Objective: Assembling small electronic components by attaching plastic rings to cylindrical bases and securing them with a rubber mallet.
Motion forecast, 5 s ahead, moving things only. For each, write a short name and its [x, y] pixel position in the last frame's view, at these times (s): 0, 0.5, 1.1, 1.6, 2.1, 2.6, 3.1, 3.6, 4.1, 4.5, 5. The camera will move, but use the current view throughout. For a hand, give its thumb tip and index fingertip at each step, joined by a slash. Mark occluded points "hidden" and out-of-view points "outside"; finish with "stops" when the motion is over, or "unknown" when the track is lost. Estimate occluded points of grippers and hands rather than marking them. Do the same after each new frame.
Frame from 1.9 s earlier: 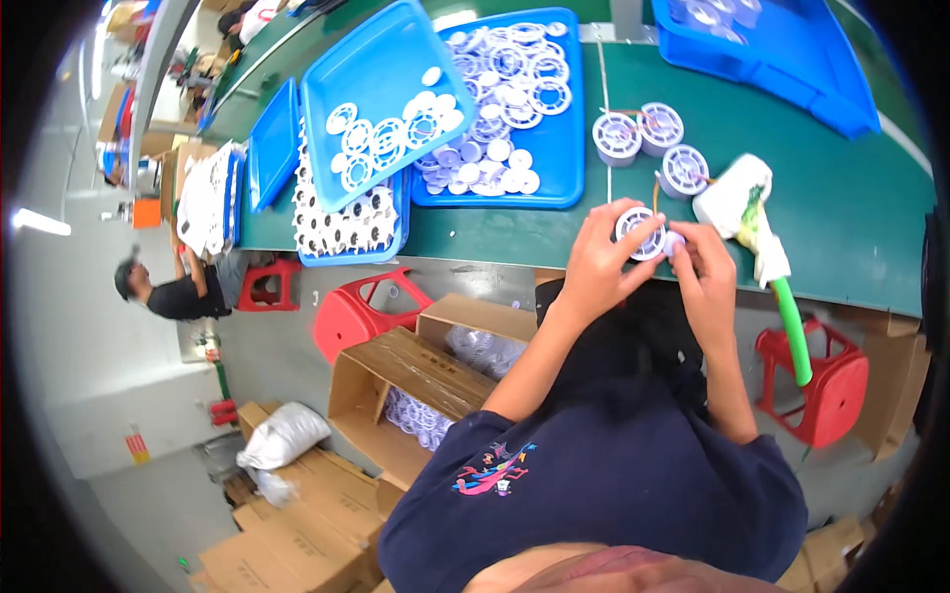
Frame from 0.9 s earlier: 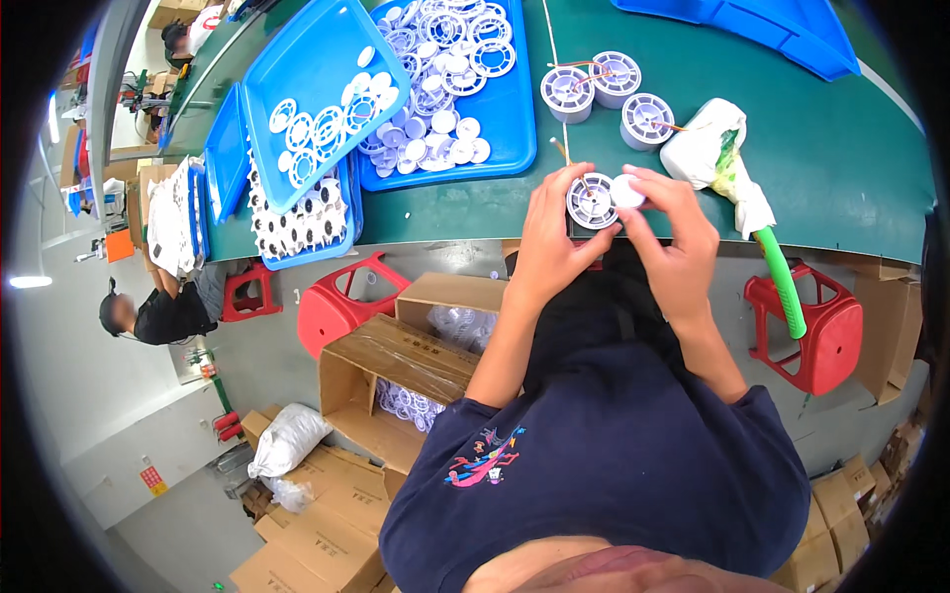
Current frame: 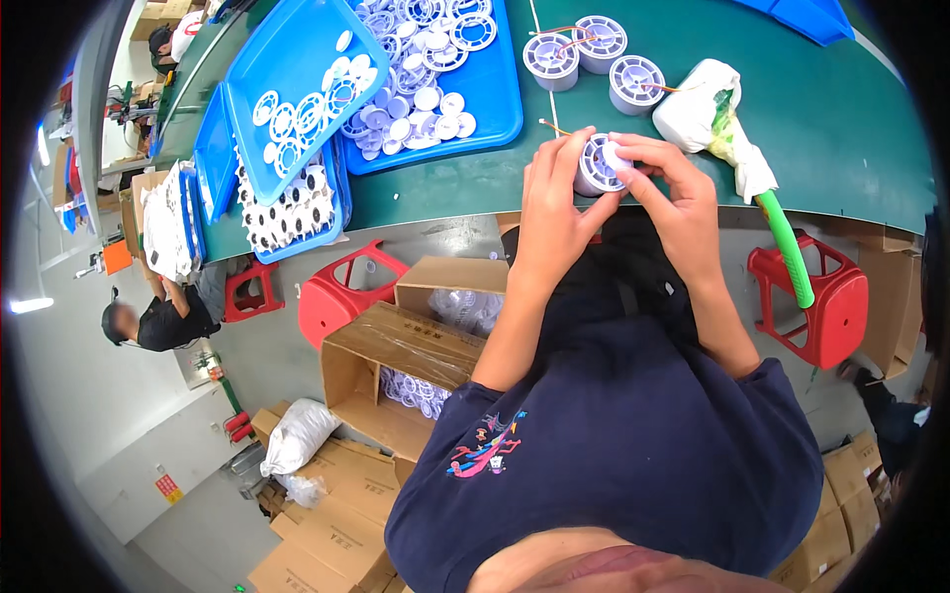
white cylindrical base with wire: [600, 165] [592, 162] [581, 167] [588, 165] [596, 144] [590, 140] [594, 144] [598, 146] [605, 144] [667, 138] [713, 141]
wrapped mallet with green handle: [727, 141] [727, 141] [727, 141] [727, 141] [727, 141] [727, 141] [727, 141] [727, 141] [727, 141] [726, 132] [772, 162]
small white plastic disc: [616, 154] [599, 159] [581, 164] [588, 163] [596, 143] [590, 138] hidden hidden hidden hidden hidden
white slotted plastic ring: hidden hidden hidden outside [638, 21] outside [594, 142] [598, 145] [605, 143] [668, 136] [714, 139]
left hand: [611, 190]/[588, 132] [610, 190]/[579, 131] [604, 188]/[563, 138] [612, 182]/[570, 128] [621, 166]/[579, 107] [612, 162]/[556, 103] [616, 176]/[549, 106] [629, 172]/[571, 110] [632, 164]/[576, 112] [687, 162]/[648, 103] [728, 172]/[706, 107]
right hand: [625, 173]/[620, 151] [606, 164]/[603, 146] [463, 42]/[460, 31] outside [647, 44]/[637, 2] [633, 12]/outside [599, 172]/[587, 105] [597, 171]/[597, 113] [621, 157]/[626, 114] [722, 146]/[735, 100] [756, 164]/[790, 133]

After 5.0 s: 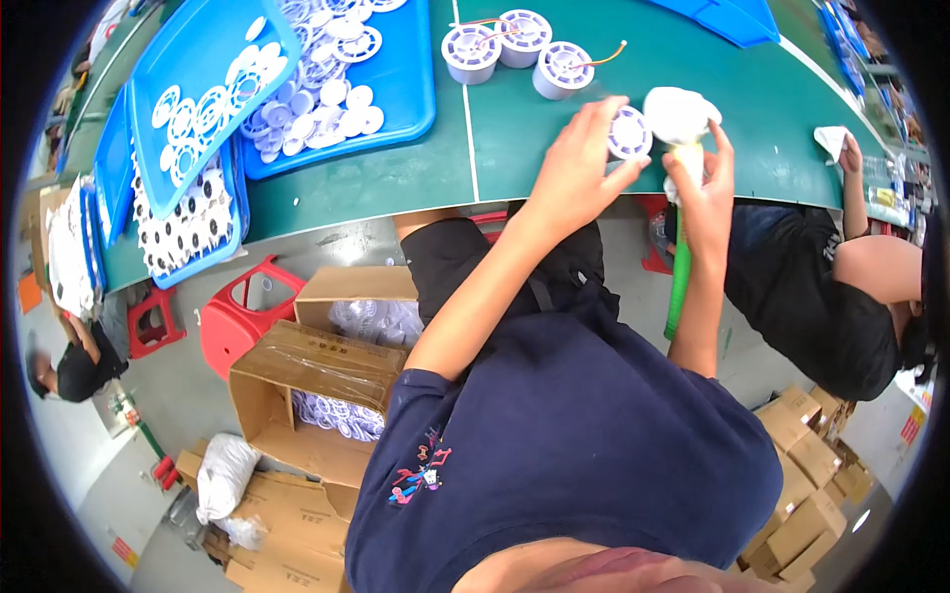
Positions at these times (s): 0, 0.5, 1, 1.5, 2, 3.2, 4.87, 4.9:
white cylindrical base with wire: [626, 133] [661, 140] [657, 136] [657, 132] [661, 137] [663, 132] [663, 116] [663, 116]
wrapped mallet with green handle: [684, 151] [731, 188] [720, 185] [715, 189] [720, 186] [761, 172] [618, 119] [619, 120]
white slotted plastic ring: [628, 132] [663, 139] [659, 135] [661, 130] [664, 135] [664, 130] hidden hidden
left hand: [642, 162]/[622, 101] [669, 169]/[667, 98] [671, 168]/[657, 96] [670, 162]/[654, 96] [671, 168]/[648, 84] [667, 163]/[651, 94] [556, 107]/[548, 56] [557, 105]/[548, 61]
right hand: [668, 154]/[701, 125] [694, 180]/[701, 177] [685, 178]/[694, 169] [685, 185]/[693, 175] [691, 184]/[694, 172] [718, 165]/[719, 160] [641, 144]/[647, 126] [643, 143]/[648, 127]

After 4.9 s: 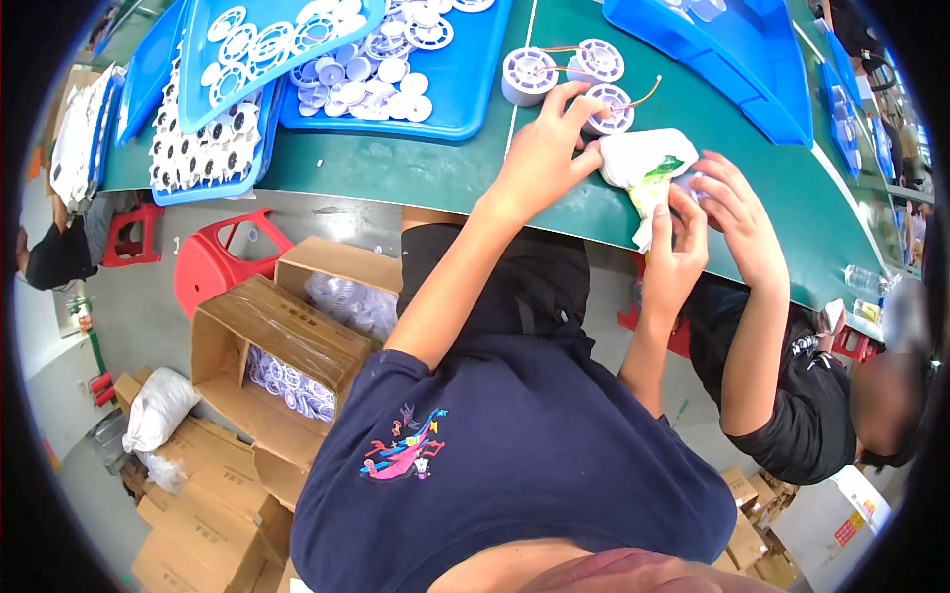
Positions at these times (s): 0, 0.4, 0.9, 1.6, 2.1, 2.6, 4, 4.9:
white cylindrical base with wire: [607, 110] [582, 125] [577, 151] [563, 197] [563, 166] stops
small white plastic disc: hidden hidden hidden hidden hidden [416, 111] [574, 167] [572, 161]
left hand: [594, 150]/[600, 107] [584, 159]/[578, 136] [575, 170]/[573, 119] [560, 210]/[559, 164] [556, 179]/[544, 142] [553, 176]/[538, 139] [563, 193]/[551, 138] [560, 190]/[543, 140]
right hand: [661, 207]/[670, 193] [630, 166]/[641, 146] [603, 168]/[609, 163] [608, 128]/[616, 147] [406, 131]/[428, 96] [402, 119]/[423, 99] [579, 166]/[574, 149] [574, 177]/[576, 158]

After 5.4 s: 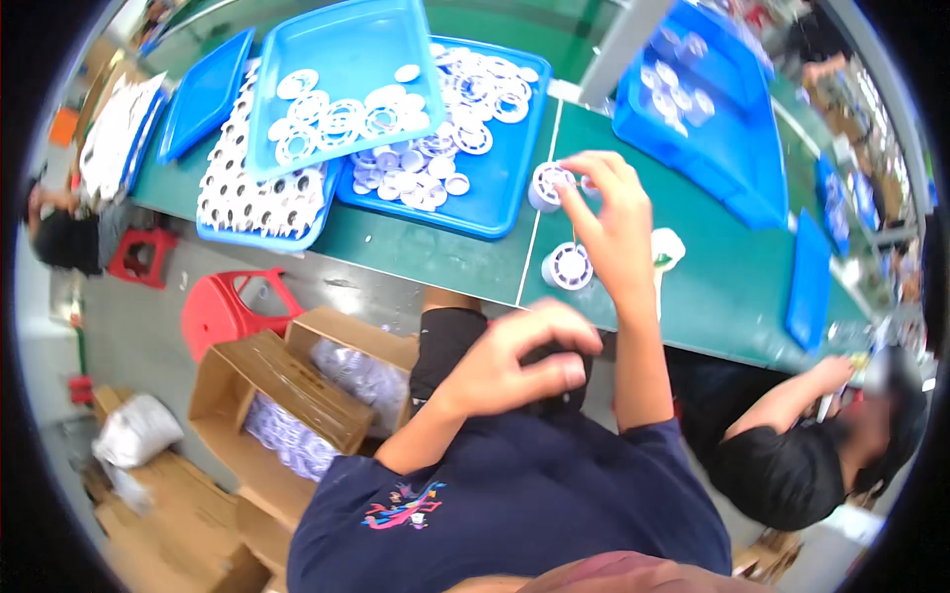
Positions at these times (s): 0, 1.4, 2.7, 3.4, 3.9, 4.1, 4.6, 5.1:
wrapped mallet with green handle: [665, 259] [665, 259] [665, 259] [665, 259] [665, 259] [665, 259] [665, 259] [650, 272]
white slotted plastic ring: hidden [503, 134] [653, 263] [657, 258] [654, 253] [625, 263] [573, 266] [573, 266]
left hand: [578, 373]/[584, 342] [688, 536]/[718, 504] [518, 278]/[514, 256] [581, 293]/[570, 228] [579, 292]/[571, 227] [577, 292]/[567, 225] [577, 293]/[562, 228] [580, 296]/[564, 238]
right hand: [561, 188]/[569, 170] [506, 139]/[525, 133] [645, 283]/[652, 268] [642, 267]/[666, 246] [638, 268]/[650, 259] [614, 287]/[631, 270] [570, 295]/[601, 250] [625, 281]/[659, 256]

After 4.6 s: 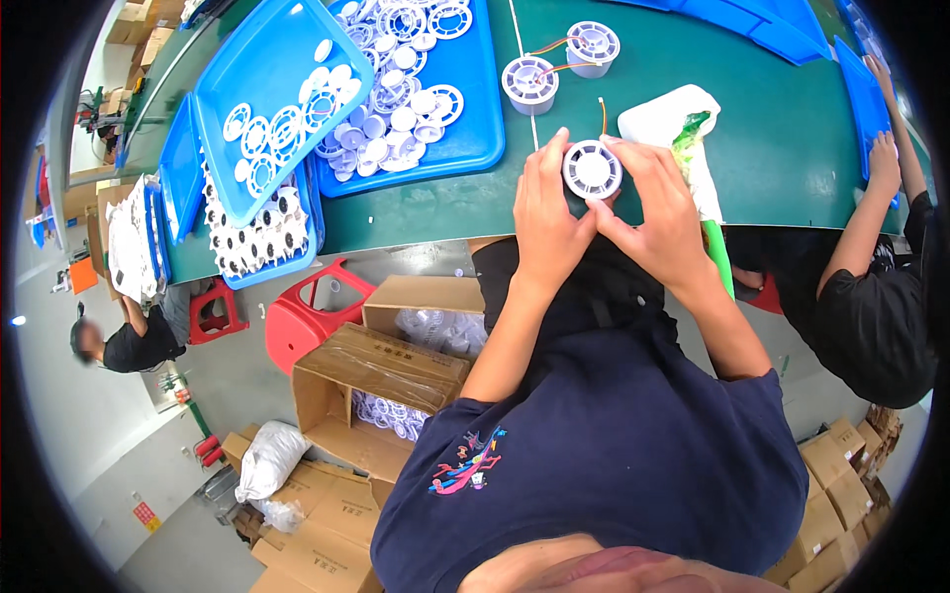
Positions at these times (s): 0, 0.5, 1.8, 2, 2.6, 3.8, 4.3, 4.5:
wrapped mallet with green handle: [686, 150] [683, 150] [700, 188] [691, 194] [742, 225] [694, 210] [696, 198] [725, 192]
right hand: [599, 203]/[612, 143] [658, 167]/[687, 127] [660, 206]/[671, 188] [661, 212]/[669, 200] [665, 211]/[669, 214] [652, 217]/[662, 206] [661, 208]/[672, 193] [661, 192]/[666, 188]

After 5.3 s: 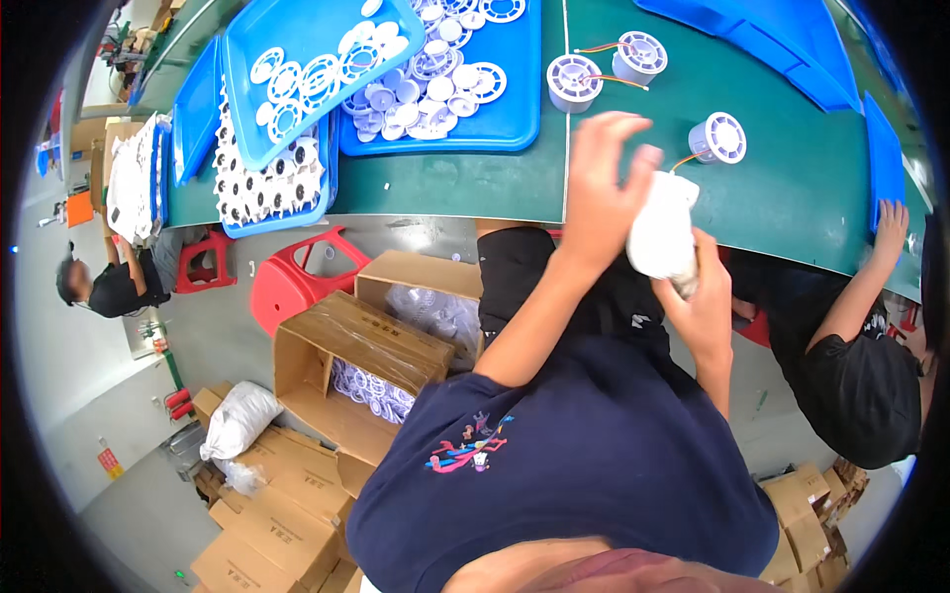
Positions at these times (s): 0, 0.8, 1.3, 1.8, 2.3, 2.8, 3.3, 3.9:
white cylindrical base with wire: [573, 83] [599, 122] [600, 129] [578, 138] [602, 149] [607, 139] [602, 141] [599, 169]
wrapped mallet with green handle: [668, 240] [701, 163] stops
white slotted plastic ring with disc: [485, 82] [485, 82] [485, 82] [485, 82] [479, 81] [475, 48] [574, 67] [601, 166]
left hand: [652, 155]/[638, 120] [614, 145]/[592, 102] [613, 156]/[583, 106] [614, 153]/[566, 105] [628, 157]/[594, 105] [630, 162]/[597, 110] [619, 174]/[580, 103] [612, 197]/[573, 116]
right hand: [662, 268]/[682, 226] [656, 153]/[656, 123] [669, 114]/[663, 117] [574, 79]/[571, 67] [495, 97]/[471, 69] [486, 36]/[487, 46] [596, 59]/[584, 64] [613, 183]/[626, 150]

